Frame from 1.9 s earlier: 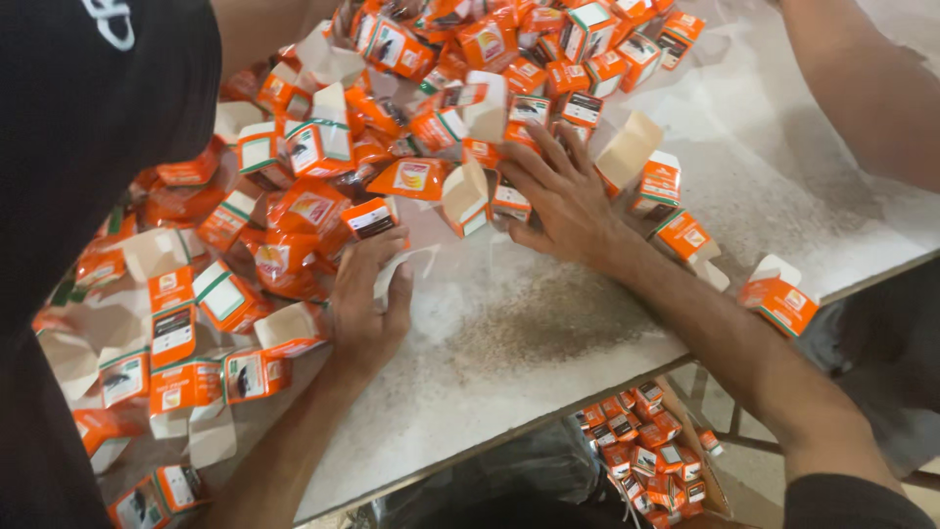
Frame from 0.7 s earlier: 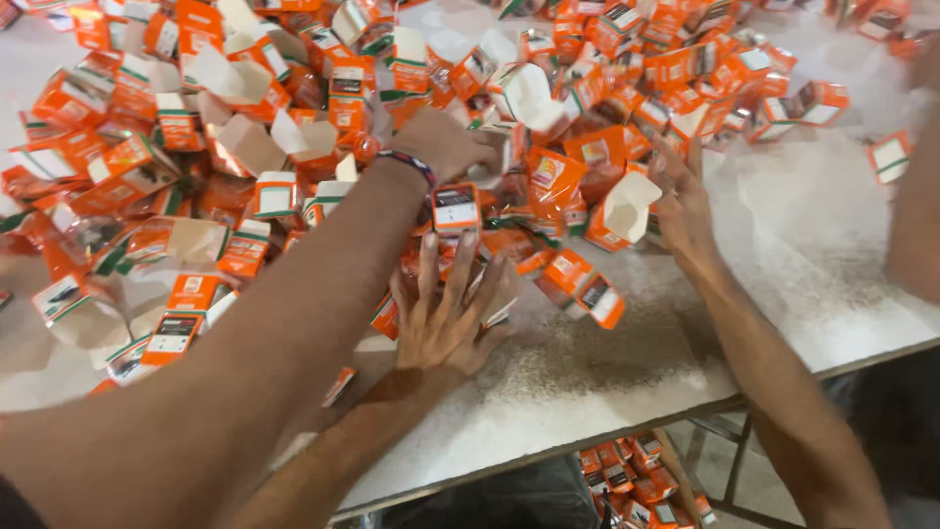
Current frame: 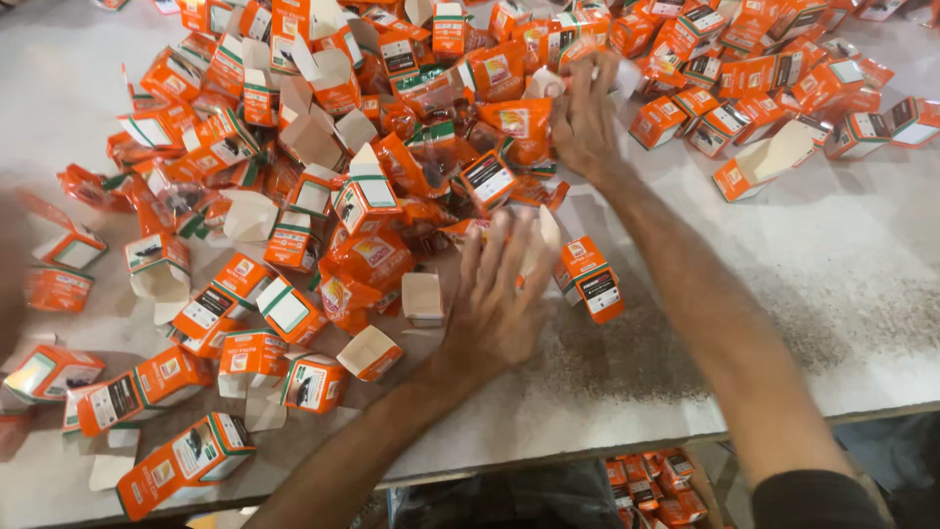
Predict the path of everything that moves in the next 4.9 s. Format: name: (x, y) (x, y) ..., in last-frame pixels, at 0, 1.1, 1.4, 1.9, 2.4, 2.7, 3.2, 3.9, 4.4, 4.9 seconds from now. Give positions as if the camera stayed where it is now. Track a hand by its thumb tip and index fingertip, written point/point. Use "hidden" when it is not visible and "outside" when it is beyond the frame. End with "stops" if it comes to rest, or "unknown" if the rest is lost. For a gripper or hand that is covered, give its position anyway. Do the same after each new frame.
small orange carton: hidden (537, 259) (613, 212) (550, 296) (527, 348) (514, 333) (509, 350) (509, 341) (514, 345) (798, 213)
small orange carton: (488, 179) (488, 179) (464, 159) (517, 205) stops
orange and green plastic packet: hidden hidden (458, 217) (468, 273) (482, 352) (512, 356) (505, 347) hidden hidden hidden
orange and green plastic packet: (517, 129) (543, 133) stops
left hand: (554, 300)/(554, 237) (482, 267)/(484, 224) (440, 239)/(442, 195) (473, 238)/(495, 212) (475, 378)/(482, 368) (506, 387)/(518, 343) (512, 340)/(495, 334) (506, 330)/(508, 313) (518, 387)/(512, 356) (438, 285)/(440, 236)
right hand: (549, 81)/(560, 58) (529, 292)/(518, 232) (615, 216)/(628, 198) (548, 323)/(568, 268) (529, 380)/(532, 324) (536, 385)/(527, 333) (522, 379)/(547, 319) (528, 368)/(522, 335) (531, 371)/(529, 336) (534, 345)/(571, 278)

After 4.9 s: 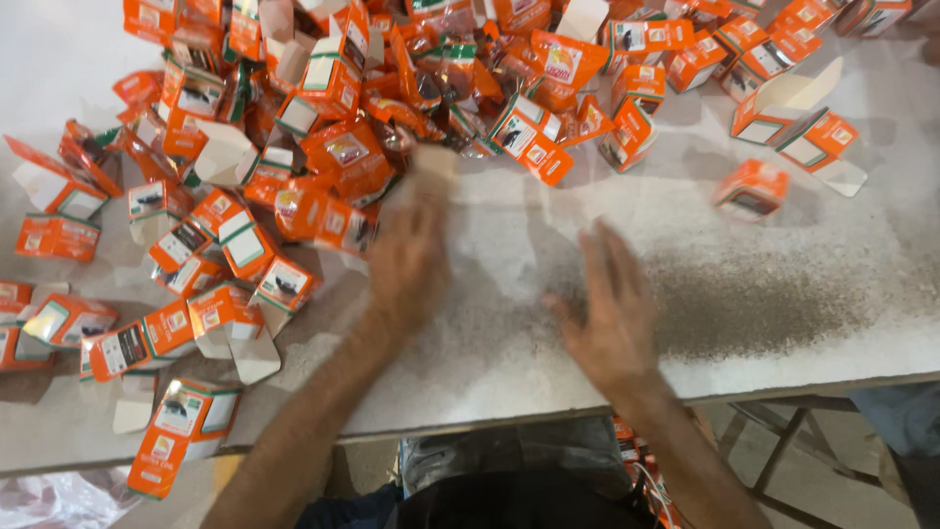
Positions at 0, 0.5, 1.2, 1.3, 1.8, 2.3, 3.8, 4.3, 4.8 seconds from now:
small orange carton: (429, 176) (550, 264) (547, 288) (538, 282) (529, 282) (531, 286) (826, 203) stops
small orange carton: (347, 229) (347, 229) (347, 229) (347, 229) (347, 229) (347, 229) (542, 263) (546, 272) (537, 283)
orange and green plastic packet: hidden (466, 115) (539, 291) (533, 285) (525, 272) hidden hidden hidden hidden
orange and green plastic packet: hidden hidden (414, 134) (414, 134) (414, 134) (414, 134) (411, 117) (429, 137) (526, 285)
left hand: (448, 236)/(450, 183) (471, 149)/(473, 122) (520, 302)/(535, 267) (520, 280)/(522, 256) (508, 284)/(515, 271) (526, 309)/(533, 274) (440, 153)/(452, 121) (434, 171)/(431, 105) (510, 314)/(537, 271)
right hand: (547, 298)/(589, 228) (541, 293)/(571, 243) (547, 316)/(551, 262) (534, 313)/(551, 262) (538, 314)/(535, 272) (541, 315)/(559, 279) (537, 301)/(564, 248) (537, 309)/(551, 258) (537, 316)/(547, 263)

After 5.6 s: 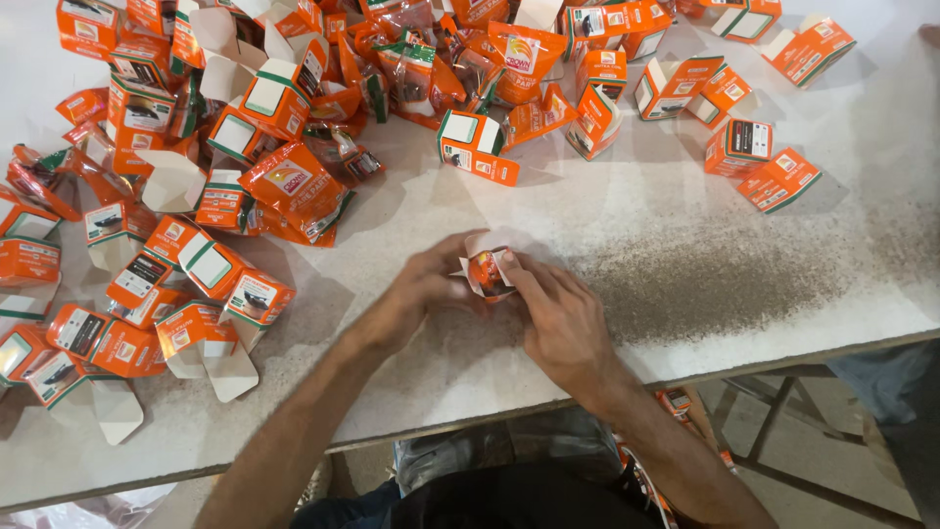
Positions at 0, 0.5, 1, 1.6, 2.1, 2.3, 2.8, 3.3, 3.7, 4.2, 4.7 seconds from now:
small orange carton: (489, 273) (503, 276) (502, 274) (735, 142) stops
small orange carton: (476, 147) (476, 147) (476, 147) (490, 147) (553, 238) (543, 257) (521, 273) (509, 279) (500, 278) (497, 279) (501, 288)
orange and green plastic packet: (539, 118) (539, 118) (539, 118) (539, 118) (549, 112) (522, 151) (509, 295) (497, 278) (495, 275) (498, 275) hidden
left hand: (473, 284)/(492, 249) (491, 281)/(500, 248) (487, 307)/(497, 285) (457, 164)/(473, 119) (524, 156)/(534, 97) (506, 174)/(518, 147) (517, 298)/(499, 263) (492, 277)/(481, 250) (495, 270)/(486, 267) (482, 276)/(489, 248) (497, 316)/(504, 286)
right hand: (536, 312)/(508, 260) (512, 299)/(529, 249) (511, 301)/(525, 247) (530, 277)/(545, 227) (541, 281)/(569, 225) (531, 291)/(552, 245) (532, 317)/(517, 262) (502, 320)/(514, 267) (513, 313)/(506, 261) (506, 314)/(507, 286) (507, 311)/(535, 274)

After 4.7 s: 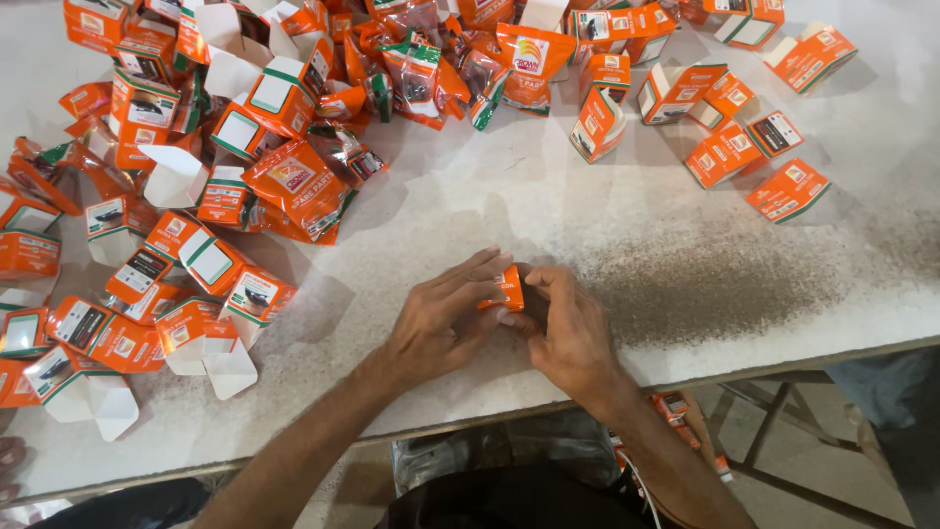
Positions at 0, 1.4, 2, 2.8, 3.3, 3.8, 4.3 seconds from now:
small orange carton: (502, 289) (728, 197) stops
small orange carton: (598, 125) (572, 252) (531, 279) (525, 273) (511, 274) (509, 280) (524, 281)
orange and green plastic packet: (530, 63) (530, 60) (466, 175) (530, 301) (510, 284) (505, 279) hidden
left hand: (497, 317)/(504, 287) (539, 119)/(523, 73) (462, 199)/(458, 156) (533, 333)/(537, 301) (523, 283)/(514, 271) (496, 289)/(508, 279) (509, 287)/(524, 254)
right hand: (507, 313)/(535, 276) (555, 286)/(581, 227) (525, 316)/(547, 265) (532, 321)/(535, 262) (509, 315)/(523, 261) (526, 308)/(525, 258) (540, 311)/(535, 274)

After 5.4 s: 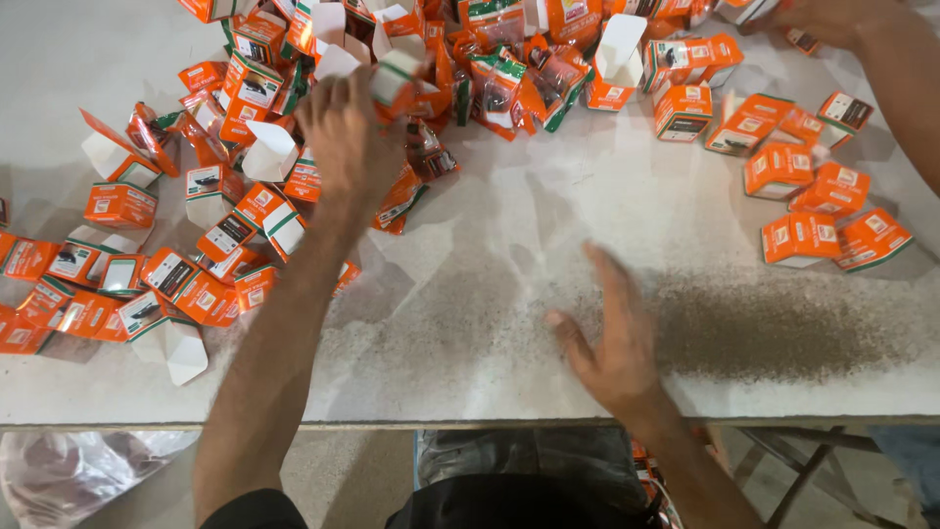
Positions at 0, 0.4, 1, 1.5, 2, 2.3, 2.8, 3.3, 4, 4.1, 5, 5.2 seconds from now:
small orange carton: (394, 82) (599, 271) (562, 292) (562, 287) (551, 284) (551, 289) (557, 295) (569, 289) (765, 201) stops
small orange carton: (343, 267) (343, 267) (343, 267) (343, 267) (343, 267) (343, 267) (343, 267) (343, 267) (545, 291) (537, 295) (543, 296) (539, 290)
orange and green plastic packet: (380, 175) (380, 175) (547, 303) (571, 297) (548, 288) (547, 293) hidden hidden hidden hidden hidden hidden
orange and green plastic packet: hidden hidden (381, 198) (381, 198) (381, 198) (381, 198) (381, 198) (381, 198) (382, 189) (386, 190) (541, 307) (542, 293)
left hand: (411, 99)/(371, 61) (403, 240)/(456, 198) (519, 313)/(545, 303) (569, 296)/(561, 277) (549, 277)/(539, 273) (533, 277)/(544, 277) (554, 323)/(562, 292) (527, 334)/(540, 298) (374, 217)/(379, 177) (379, 221)/(392, 184) (529, 332)/(544, 299) (527, 307)/(535, 287)
right hand: (554, 313)/(602, 241) (571, 310)/(602, 262) (568, 327)/(578, 278) (565, 328)/(577, 280) (557, 332)/(567, 282) (574, 326)/(563, 276) (577, 324)/(587, 291) (578, 312)/(581, 275) (534, 320)/(569, 251) (532, 325)/(559, 261) (557, 341)/(552, 281) (554, 331)/(558, 281)

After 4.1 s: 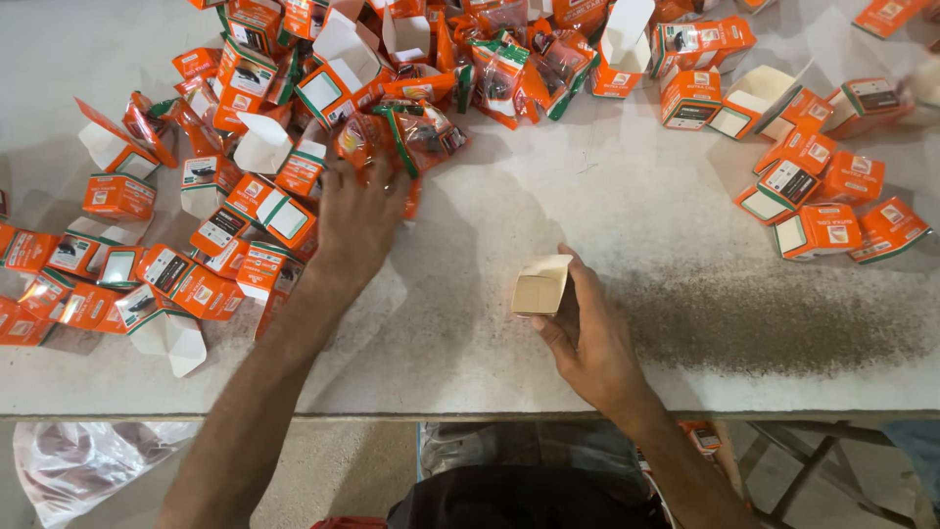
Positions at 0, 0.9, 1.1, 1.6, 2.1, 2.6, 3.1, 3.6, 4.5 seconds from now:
small orange carton: (540, 288) (544, 289) (539, 283) (535, 274) (552, 253) (555, 211) (728, 101) (709, 88) (709, 88)
small orange carton: (623, 56) (623, 56) (623, 56) (623, 56) (623, 56) (623, 56) (623, 56) (556, 167) (525, 169)
orange and green plastic packet: (385, 179) (544, 300) (545, 286) (534, 273) (551, 248) hidden hidden hidden hidden
orange and green plastic packet: (423, 135) (423, 135) (423, 135) (423, 135) (423, 135) (423, 135) (423, 135) (443, 138) (540, 187)
left hand: (378, 212)/(391, 174) (531, 326)/(547, 292) (530, 300)/(539, 279) (544, 271)/(536, 258) (542, 247)/(542, 222) (553, 228)/(554, 212) (586, 138)/(606, 80) (492, 162)/(492, 117) (526, 186)/(529, 171)
right hand: (535, 319)/(564, 253) (561, 335)/(555, 273) (558, 325)/(561, 274) (558, 321)/(562, 256) (559, 291)/(565, 247) (554, 238)/(575, 188) (632, 180)/(666, 122) (559, 207)/(579, 151) (526, 227)/(533, 176)

